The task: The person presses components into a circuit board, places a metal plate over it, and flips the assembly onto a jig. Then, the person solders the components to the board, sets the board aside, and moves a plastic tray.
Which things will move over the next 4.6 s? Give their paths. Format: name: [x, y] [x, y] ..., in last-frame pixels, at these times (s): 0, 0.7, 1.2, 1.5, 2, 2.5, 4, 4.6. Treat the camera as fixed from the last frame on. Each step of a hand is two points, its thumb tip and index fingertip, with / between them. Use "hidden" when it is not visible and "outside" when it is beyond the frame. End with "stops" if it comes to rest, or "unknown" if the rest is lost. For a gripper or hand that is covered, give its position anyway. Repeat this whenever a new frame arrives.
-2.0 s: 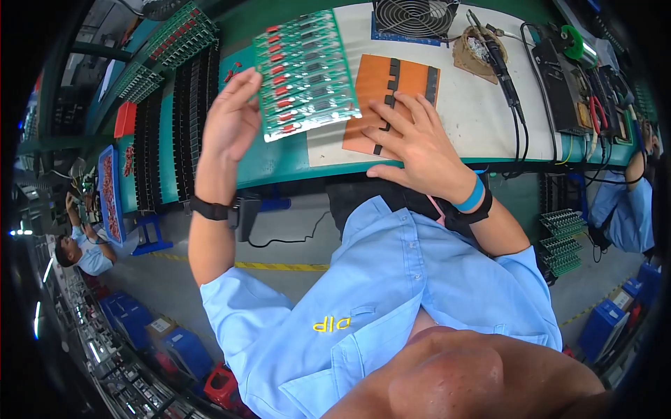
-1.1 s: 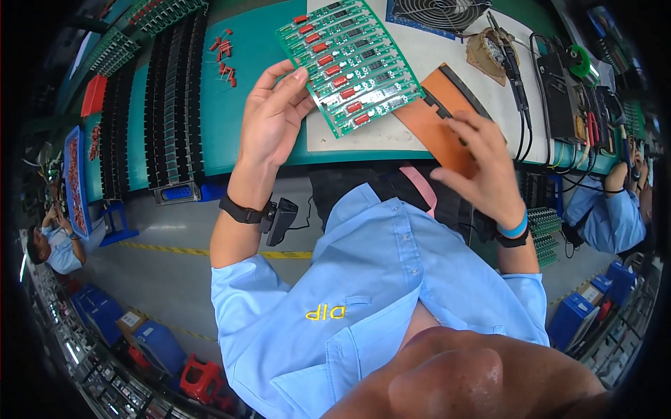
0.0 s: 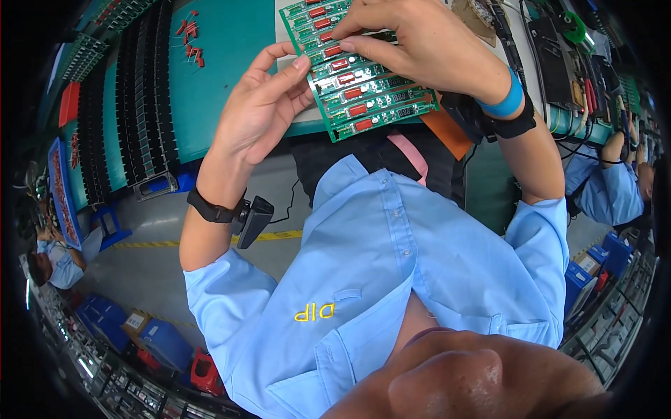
green circuit board panel: [359, 67] [362, 68] [361, 67] [363, 68] [363, 66] [361, 66] [363, 75] [372, 71]
left hand: [300, 57]/[304, 47] [306, 57]/[310, 49] [303, 56]/[310, 47] [304, 57]/[310, 48] [309, 58]/[312, 47] [312, 60]/[311, 48] [310, 72]/[313, 60] [317, 68]/[320, 55]
right hand: [355, 43]/[351, 33] [350, 53]/[353, 45] [348, 52]/[355, 37] [350, 51]/[356, 37] [354, 53]/[360, 40] [350, 60]/[350, 44] [362, 72]/[356, 58] [371, 64]/[378, 53]

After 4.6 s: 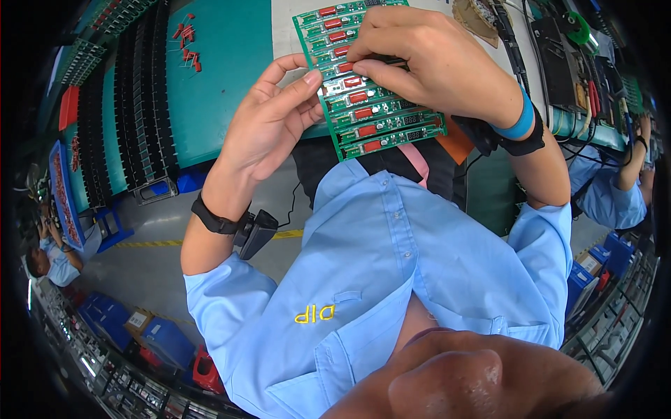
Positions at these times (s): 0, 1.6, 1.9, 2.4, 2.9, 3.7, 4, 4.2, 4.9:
green circuit board panel: [369, 75] [370, 84] [369, 80] [366, 82] [368, 82] [361, 82] [359, 84] [352, 89] [316, 62]
left hand: [312, 73]/[315, 59] [325, 76]/[326, 65] [326, 75]/[326, 65] [325, 73]/[325, 66] [325, 75]/[324, 65] [303, 80]/[299, 63] [301, 81]/[297, 66] [292, 84]/[288, 69] [262, 74]/[260, 60]
right hand: [367, 69]/[374, 57] [378, 82]/[360, 65] [372, 79]/[352, 65] [365, 80]/[346, 65] [367, 83]/[348, 66] [350, 86]/[350, 76] [350, 87]/[347, 77] [350, 88]/[345, 81] unknown

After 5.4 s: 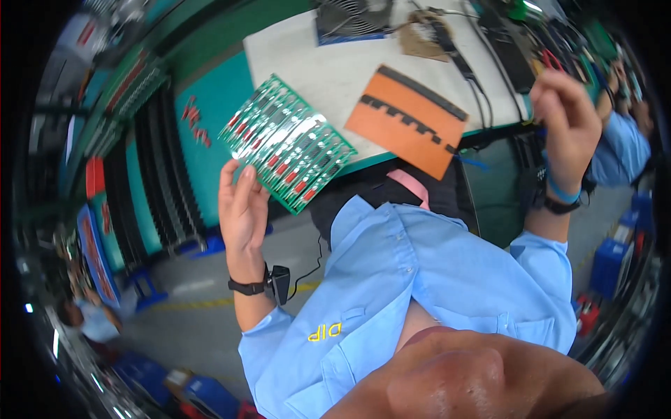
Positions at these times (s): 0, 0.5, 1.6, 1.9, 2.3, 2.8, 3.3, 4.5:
green circuit board panel: [287, 142] [254, 217] [280, 186] [292, 195] [295, 192] [294, 193] [294, 189] [279, 153]
orange plate with metal back: [407, 122] [407, 122] [407, 122] [407, 122] [407, 122] [407, 122] [407, 122] [388, 103]
left hand: [244, 172]/[239, 159] [235, 247]/[227, 237] [241, 185]/[245, 171] [250, 172]/[261, 160] [256, 169]/[267, 158] [258, 170]/[268, 156] [258, 168]/[268, 155] [239, 176]/[240, 162]
right hand: [539, 92]/[533, 72] [230, 143]/[223, 133] [289, 166]/[269, 164] [296, 176]/[273, 176] [301, 172]/[286, 172] [305, 171]/[285, 174] [305, 177]/[272, 178] [393, 150]/[388, 95]

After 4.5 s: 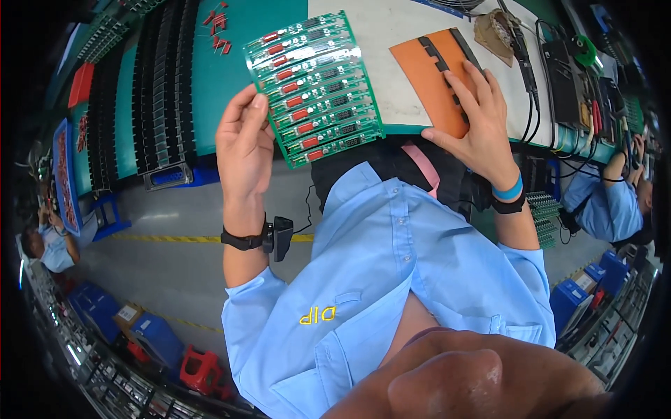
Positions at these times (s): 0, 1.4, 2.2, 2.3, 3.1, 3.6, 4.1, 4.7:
green circuit board panel: [313, 88] [327, 81] [377, 76] [379, 78] [364, 85] [436, 67] [420, 86] [400, 77]
orange plate with metal back: [442, 82] [376, 59] [408, 63] [412, 64] [419, 79] [452, 85] [435, 114] [414, 111]
left hand: [257, 100]/[262, 85] [300, 84]/[299, 67] [335, 65]/[334, 48] [337, 66]/[337, 49] [371, 94]/[353, 73] [397, 79]/[383, 57] [359, 53]/[364, 63] [357, 71]/[351, 47]
right hand: [432, 130]/[451, 75] [426, 78]/[426, 45] [447, 71]/[447, 39] [448, 69]/[450, 36] [433, 79]/[445, 36] [465, 108]/[491, 85] [422, 125]/[425, 114] [405, 153]/[413, 125]

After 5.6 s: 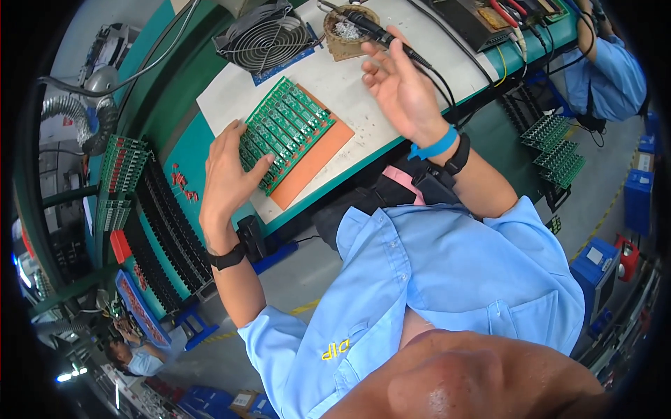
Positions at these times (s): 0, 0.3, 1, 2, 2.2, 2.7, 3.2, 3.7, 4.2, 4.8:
black soldering iron: [380, 36] [435, 62] [381, 86] [367, 89] [367, 89] [368, 90] [363, 92] [359, 99] [359, 100] [356, 106]
left hand: [266, 158]/[240, 125] [270, 155]/[238, 121] [304, 116]/[280, 89] [307, 111]/[285, 88] unknown
right hand: [400, 45]/[383, 34] [435, 70]/[432, 43] [391, 109]/[385, 79] [379, 115]/[372, 84] [379, 116]/[372, 85] [381, 116]/[372, 84] [376, 121]/[367, 86] [371, 122]/[362, 93] [371, 123]/[361, 95] [370, 133]/[363, 101]

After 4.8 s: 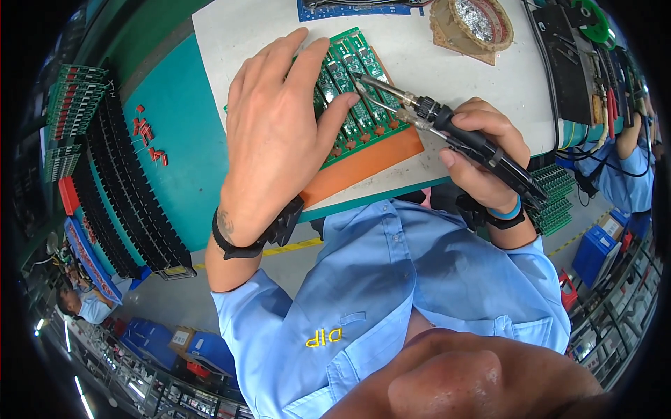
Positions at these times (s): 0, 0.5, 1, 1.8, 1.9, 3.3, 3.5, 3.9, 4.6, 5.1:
green circuit board panel: [327, 101] [322, 104] [322, 104] [316, 107] [316, 108] [312, 111] [316, 111] [323, 110] [319, 113] [316, 116]
orange plate with metal back: [356, 145] [353, 149] [352, 151] [349, 156] stops
black soldering iron: [451, 127] [445, 123] [453, 124] [433, 125] [433, 125] [422, 131] [427, 127] [534, 101] [412, 133] [410, 135]
left hand: [343, 91]/[326, 45] [340, 95]/[323, 51] [339, 96]/[323, 52] [326, 100]/[310, 61] [326, 100]/[310, 63] [318, 108]/[301, 68] unknown
right hand: [441, 157]/[456, 121] [434, 153]/[446, 114] [441, 151]/[457, 117] [422, 153]/[434, 115] [422, 153]/[433, 115] [414, 154]/[419, 122] [416, 154]/[425, 121] [498, 119]/[522, 94] [404, 159]/[411, 125] [398, 160]/[407, 125]

